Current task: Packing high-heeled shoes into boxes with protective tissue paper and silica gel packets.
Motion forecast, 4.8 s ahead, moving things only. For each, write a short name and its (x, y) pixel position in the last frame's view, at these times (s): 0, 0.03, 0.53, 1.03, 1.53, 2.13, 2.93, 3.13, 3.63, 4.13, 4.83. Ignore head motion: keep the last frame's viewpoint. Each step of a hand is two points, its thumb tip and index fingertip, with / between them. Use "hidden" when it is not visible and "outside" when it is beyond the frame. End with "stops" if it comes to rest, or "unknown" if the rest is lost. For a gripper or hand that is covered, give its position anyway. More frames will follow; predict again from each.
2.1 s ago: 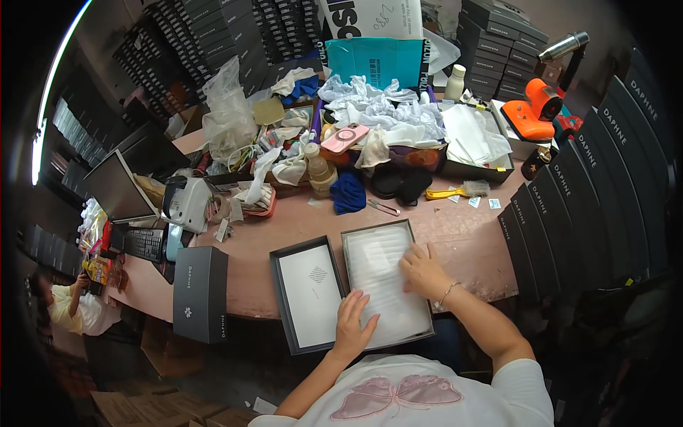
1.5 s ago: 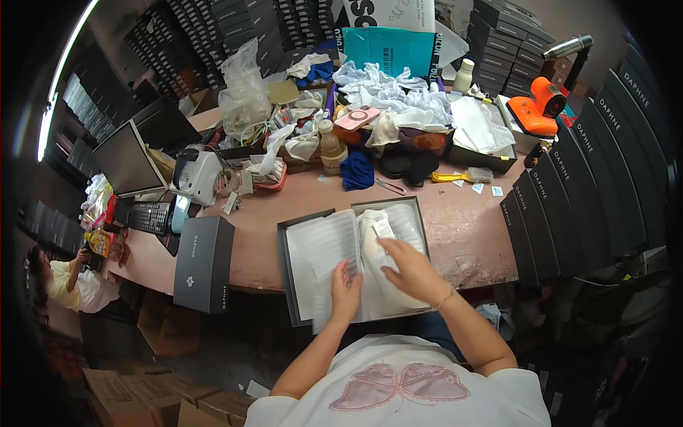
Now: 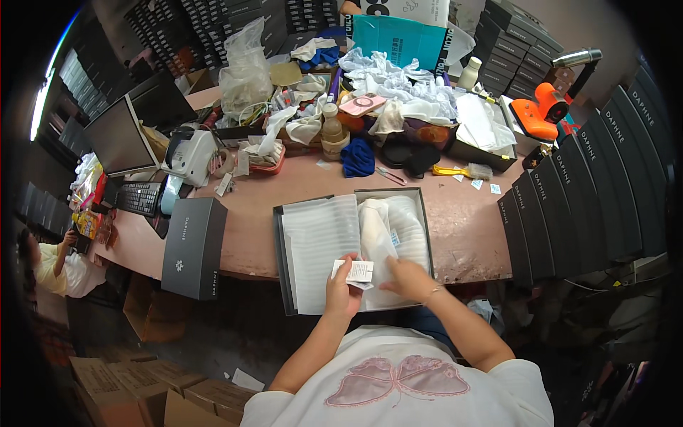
white foam wrapping sheet: (322, 252) (322, 252) (367, 251) (366, 249) (372, 250) (422, 244) (444, 241) stops
small white paper tag: (354, 271) (355, 272) (384, 237) (389, 265) (393, 292) (393, 292) (393, 292) (393, 292) (393, 292) hidden hidden
cream satin high-heeled shoe: (375, 235) (376, 235) (462, 222) (468, 229) stops
cream satin high-heeled shoe: hidden hidden hidden hidden (393, 224) (393, 224) (385, 226) (394, 230) (434, 235) (385, 213) (466, 199)
white translucent shoe bag: (379, 248) (381, 245) (462, 225) (479, 236) stops
white translucent shoe bag: hidden hidden hidden hidden (402, 235) (402, 235) (397, 243) (393, 235) (437, 228) (395, 214) (409, 221)
left hand: (346, 258)/(353, 254) (347, 259)/(353, 254) (387, 258)/(386, 235) (389, 280)/(380, 271) (391, 287)/(379, 267) (357, 257)/(349, 257) (371, 268)/(363, 249) (357, 260)/(352, 246) (392, 255)/(383, 237) (356, 227)/(375, 218) (403, 240)/(401, 254)
right hand: (385, 277)/(391, 250) (384, 277)/(389, 254) (460, 243)/(462, 229) (416, 255)/(415, 249) (452, 256)/(451, 249) (401, 257)/(414, 224) (390, 230)/(389, 204) (399, 217)/(397, 194) (437, 204)/(436, 194) (404, 280)/(399, 255) (469, 255)/(474, 232)

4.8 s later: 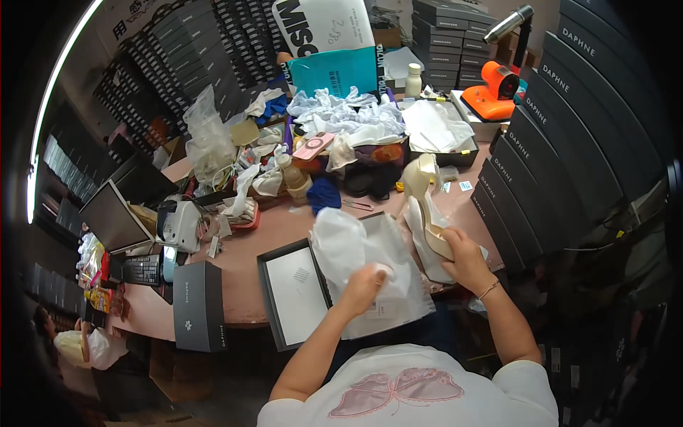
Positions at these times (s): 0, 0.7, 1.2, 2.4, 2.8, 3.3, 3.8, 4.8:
cream satin high-heeled shoe: (427, 210) (357, 307) (346, 299) (339, 307) (345, 316) (354, 327) (352, 325) (344, 324)
crumpled tissue wad: hidden (355, 286) (353, 294) (373, 278) (375, 265) stops
left hand: (370, 265)/(376, 277) (364, 316)/(333, 290) (367, 323)/(325, 296) (314, 305)/(332, 298) (313, 317)/(340, 305) (319, 287)/(336, 283) (322, 293)/(327, 281) (320, 316)/(343, 306)
right hand: (445, 263)/(442, 240) (365, 298)/(361, 278) (347, 311)/(349, 285) (362, 293)/(359, 265) (335, 330)/(323, 299) (329, 334)/(338, 321) (322, 336)/(329, 321) (389, 260)/(391, 253)

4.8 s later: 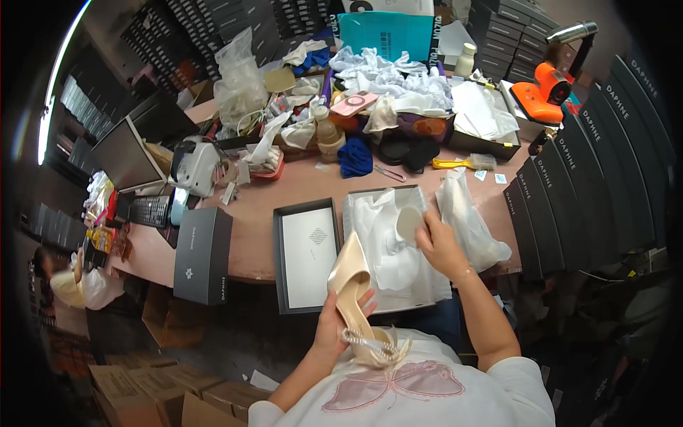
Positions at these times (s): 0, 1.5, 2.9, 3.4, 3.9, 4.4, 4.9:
cream satin high-heeled shoe: (467, 221) (467, 221) (467, 221) (466, 224) (382, 255) (360, 284) (462, 194)
cream satin high-heeled shoe: (355, 299) (361, 294) (393, 285) (407, 259) stops
white translucent shoe bag: (470, 224) (470, 224) (470, 224) (465, 224) (382, 246) (340, 289) (385, 199)
crumpled tissue wad: (397, 241) (397, 241) (386, 269) hidden hidden hidden hidden
white toe-shaping insert: (409, 224) (359, 284) hidden hidden hidden hidden hidden
left hand: (332, 288)/(356, 279) (351, 296)/(363, 295) (376, 286)/(386, 284) (404, 290)/(399, 262) (365, 271)/(366, 254) (308, 258)/(325, 257) (376, 233)/(375, 227)
right hand: (413, 237)/(416, 230) (371, 282)/(367, 245) (383, 270)/(392, 233) (471, 248)/(477, 236) (398, 250)/(401, 225) (396, 283)/(390, 250) (478, 229)/(476, 220)

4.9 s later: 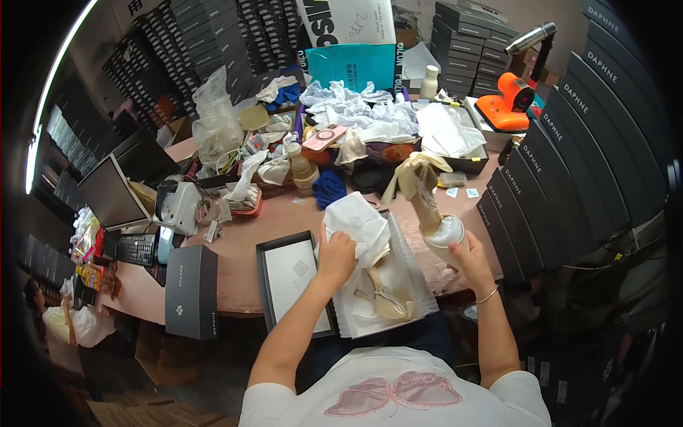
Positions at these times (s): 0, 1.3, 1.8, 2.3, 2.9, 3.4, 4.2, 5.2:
cream satin high-heeled shoe: (430, 213) (348, 316) (337, 316) (346, 321) (341, 314) (337, 321) (341, 330) (343, 328)
white translucent shoe bag: (357, 227) (344, 249) stops
crumpled tissue wad: (446, 230) (337, 303) (364, 258) (351, 251) (351, 251) (351, 251) (351, 251) hidden
white toe-shaping insert: hidden hidden (327, 299) (338, 298) (381, 253) (381, 253) (381, 253) (333, 314)
left hand: (353, 260)/(352, 254) (320, 310)/(342, 296) (309, 301)/(335, 294) (317, 305)/(336, 294) (315, 305)/(332, 291) (297, 285)/(303, 274) (308, 292)/(326, 280) (331, 315)/(334, 309)
right hand: (448, 244)/(446, 235) (337, 327)/(340, 295) (361, 276)/(361, 252) (343, 310)/(344, 305) (309, 306)/(323, 300) (301, 323)/(309, 306) (367, 321)/(361, 299) (342, 230)/(339, 218)

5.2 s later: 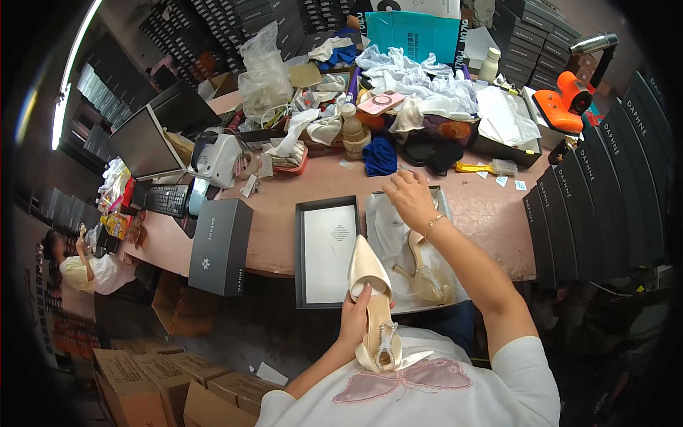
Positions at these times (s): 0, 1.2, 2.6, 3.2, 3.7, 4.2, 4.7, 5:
cream satin high-heeled shoe: (376, 302) (382, 302) (442, 221) (394, 251) (399, 256) (404, 256) (404, 250) (420, 267)
cream satin high-heeled shoe: (425, 267) (425, 267) (494, 220) (440, 256) (441, 265) (447, 263) (485, 221) (486, 236)
left hand: (366, 287)/(370, 281) (361, 285)/(381, 281) (422, 239)/(431, 229) (393, 269)/(404, 261) (393, 246)/(411, 250) (397, 250)/(416, 252) (406, 271)/(414, 260) (406, 298)/(411, 285)
right hand: (391, 200)/(391, 188) (382, 306)/(386, 294) (483, 238)/(482, 228) (450, 262)/(432, 267) (455, 247)/(431, 253) (456, 262)/(438, 261) (489, 225)/(492, 221) (436, 250)/(423, 229)

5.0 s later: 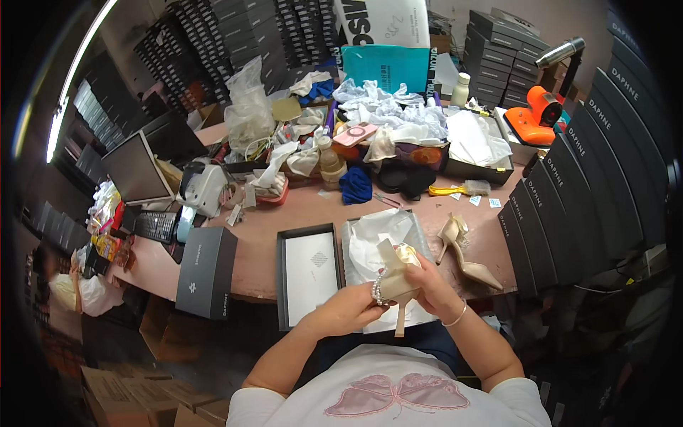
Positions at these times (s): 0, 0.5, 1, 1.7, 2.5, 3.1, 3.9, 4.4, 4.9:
cream satin high-heeled shoe: (397, 283) (378, 302) (382, 303) (365, 306) (351, 301) (464, 283) (428, 289) (431, 288) (445, 267)
white translucent shoe bag: (376, 235) (376, 235) (376, 235) (376, 235) (376, 235) (414, 186) (389, 233) (386, 233) (399, 227)
left hand: (384, 313)/(389, 300) (315, 282)/(319, 269) (312, 276)/(323, 266) (325, 282)/(310, 259) (318, 280)/(326, 269) (397, 161)/(394, 156) (382, 274)/(371, 251) (350, 251)/(351, 243) (389, 229)/(390, 219)
right hand: (411, 265)/(399, 247) (447, 280)/(421, 269) (449, 283)/(426, 273) (419, 341)/(413, 306) (389, 352)/(380, 321) (497, 327)/(478, 299) (463, 296)/(438, 291) (457, 297)/(441, 290) (483, 282)/(458, 273)

